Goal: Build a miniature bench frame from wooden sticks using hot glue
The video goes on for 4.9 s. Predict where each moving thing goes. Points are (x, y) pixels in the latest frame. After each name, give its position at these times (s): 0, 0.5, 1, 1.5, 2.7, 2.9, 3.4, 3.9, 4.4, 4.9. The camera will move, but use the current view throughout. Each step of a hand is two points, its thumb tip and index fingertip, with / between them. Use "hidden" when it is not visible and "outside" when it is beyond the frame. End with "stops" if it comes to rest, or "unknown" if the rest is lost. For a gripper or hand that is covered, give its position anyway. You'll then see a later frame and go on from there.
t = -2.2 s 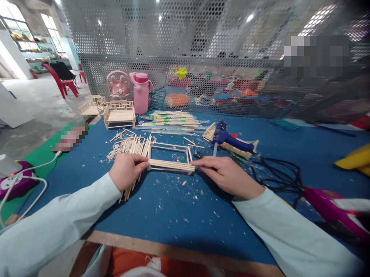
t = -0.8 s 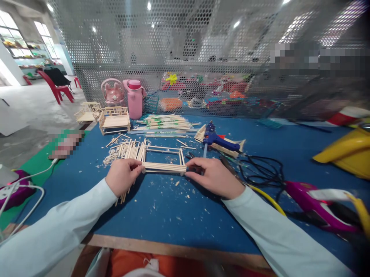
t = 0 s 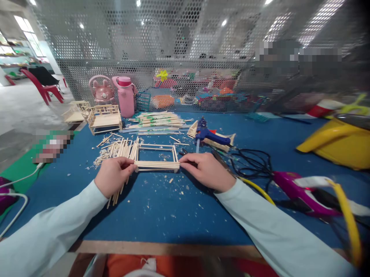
thin wooden stick: (157, 162) (158, 162) (157, 163) (157, 163) (167, 164) (166, 160) (174, 165) (188, 185) (198, 201) (155, 143)
blue-handled cutting pliers: (183, 154) (183, 154) (183, 154) (183, 154) (183, 154) (183, 154) (198, 170) (200, 164) (203, 154) (222, 152)
left hand: (136, 165)/(134, 165) (136, 164)/(136, 165) (136, 165)/(135, 166) (136, 165)/(134, 165) (165, 168)/(165, 171) (160, 165)/(162, 166) (164, 169)/(167, 169) (172, 186)/(179, 184) (180, 199)/(183, 209) (152, 154)/(158, 161)
right hand: (182, 163)/(178, 166) (178, 165)/(177, 165) (178, 166)/(178, 166) (182, 168)/(178, 166) (177, 168)/(171, 162) (204, 163)/(204, 163) (220, 180)/(217, 178) unknown

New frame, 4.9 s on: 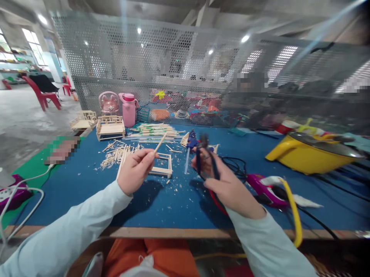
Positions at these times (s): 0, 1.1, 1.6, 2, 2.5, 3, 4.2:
thin wooden stick: (158, 146) (167, 160) (175, 152) (163, 162) (154, 154) (156, 152) (162, 164)
blue-handled cutting pliers: (205, 155) (176, 178) (182, 173) (191, 185) (194, 196) stops
left hand: (157, 153)/(160, 160) (166, 165)/(164, 179) (169, 164)/(170, 175) (162, 162)/(160, 174) (154, 159)/(161, 156) (155, 158)/(160, 154) (154, 171)/(162, 165)
right hand: (204, 180)/(194, 147) (187, 189)/(173, 168) (194, 181)/(182, 163) (197, 192)/(196, 179) (219, 196)/(217, 183) (219, 183)/(217, 176) (205, 170)/(199, 169)

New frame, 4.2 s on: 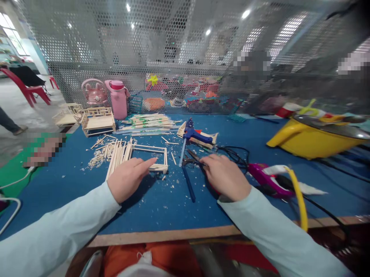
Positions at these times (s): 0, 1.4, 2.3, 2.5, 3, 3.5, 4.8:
thin wooden stick: (155, 159) (152, 162) (152, 163) (153, 164) (165, 166) (166, 165) (163, 155)
scissors with red and yellow handles: (202, 163) (202, 163) (202, 163) (202, 163) (202, 163) (202, 163) (274, 194)
left hand: (147, 168)/(156, 160) (135, 167)/(133, 163) (134, 167)/(135, 164) (133, 168)/(135, 167) (153, 171)/(162, 164) (151, 170)/(162, 165) (157, 159)/(162, 154)
right hand: (203, 163)/(197, 161) (172, 159)/(167, 163) (172, 163)/(168, 167) (172, 164)/(169, 169) (171, 167)/(168, 169) (203, 150)/(205, 154) (262, 210)/(250, 197)

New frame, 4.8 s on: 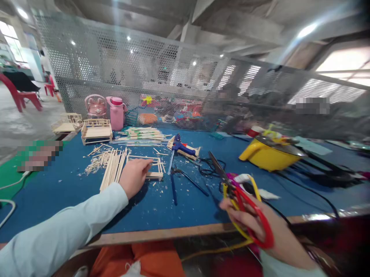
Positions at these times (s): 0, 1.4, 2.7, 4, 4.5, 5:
thin wooden stick: (155, 162) (155, 172) (159, 177) (156, 150) (144, 163) (143, 169)
scissors with red and yellow handles: (233, 191) (174, 190) (210, 186) (218, 186) stops
left hand: (150, 165)/(154, 162) (150, 176)/(158, 172) (147, 181)/(158, 175) (129, 175)/(130, 165) (132, 175)/(130, 168) (129, 174)/(129, 171)
right hand: (228, 205)/(221, 197) (168, 199)/(163, 180) (213, 187)/(208, 179) (167, 155)/(166, 157) (159, 165)/(157, 168) (157, 170)/(151, 170)

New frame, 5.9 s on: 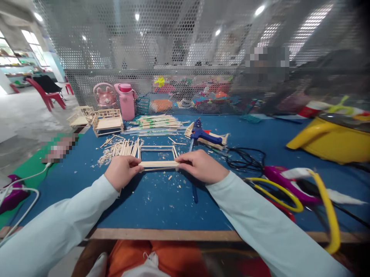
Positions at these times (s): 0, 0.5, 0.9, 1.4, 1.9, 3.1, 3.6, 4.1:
thin wooden stick: (158, 162) (158, 162) (164, 162) (168, 162) (168, 162) (136, 148) (136, 147) (131, 142)
blue hot glue gun: (202, 134) (202, 134) (202, 134) (202, 134) (200, 135) (207, 148) (207, 148) (203, 143)
left hand: (142, 166)/(140, 164) (141, 165)/(139, 166) (155, 169)/(156, 152) (158, 167)/(164, 166) (160, 166)/(163, 169) (136, 152)/(136, 155) (136, 151)/(135, 155) (133, 146)/(134, 145)
right hand: (179, 165)/(173, 166) (178, 164)/(174, 165) (179, 165)/(174, 166) (191, 143)/(188, 133) (200, 141)/(204, 136) (209, 150)/(211, 160) (209, 151)/(212, 157) (201, 151)/(197, 151)

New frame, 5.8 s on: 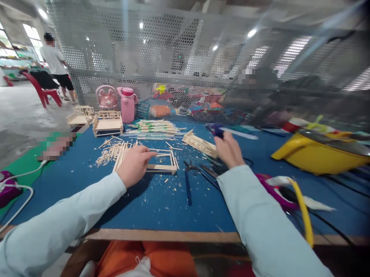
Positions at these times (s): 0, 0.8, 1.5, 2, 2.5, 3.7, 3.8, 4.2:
thin wooden stick: (158, 155) (160, 161) (161, 154) (126, 154) (157, 164) (161, 164) stops
blue hot glue gun: (217, 131) (201, 139) (201, 139) (207, 141) stops
left hand: (148, 158)/(157, 156) (158, 165)/(161, 168) (154, 156)/(161, 155) (126, 158)/(131, 155) (140, 167)/(136, 165) (152, 169)/(154, 166) (152, 169)/(155, 168) (149, 168)/(154, 168)
right hand: (212, 138)/(209, 133) (205, 142)/(202, 136) (203, 142)/(201, 136) (200, 139)/(197, 130) (178, 164)/(177, 157) (171, 169)/(168, 167) (171, 169)/(169, 168) (171, 167)/(169, 163)

